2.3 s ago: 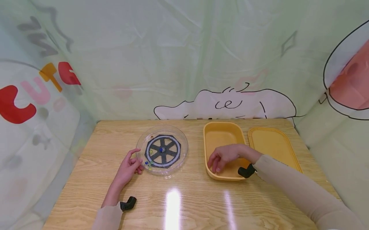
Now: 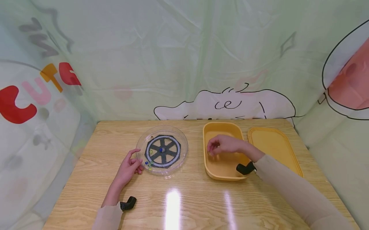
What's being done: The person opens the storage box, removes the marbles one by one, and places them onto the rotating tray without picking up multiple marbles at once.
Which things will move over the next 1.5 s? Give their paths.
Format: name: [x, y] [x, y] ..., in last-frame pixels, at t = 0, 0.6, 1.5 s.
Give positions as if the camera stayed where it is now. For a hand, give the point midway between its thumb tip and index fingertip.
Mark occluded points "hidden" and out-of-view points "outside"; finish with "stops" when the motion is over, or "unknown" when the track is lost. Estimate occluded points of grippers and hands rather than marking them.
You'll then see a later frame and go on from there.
small green glass marble: hidden [195, 144] [175, 153]
right hand: [218, 154] [204, 145] [185, 148]

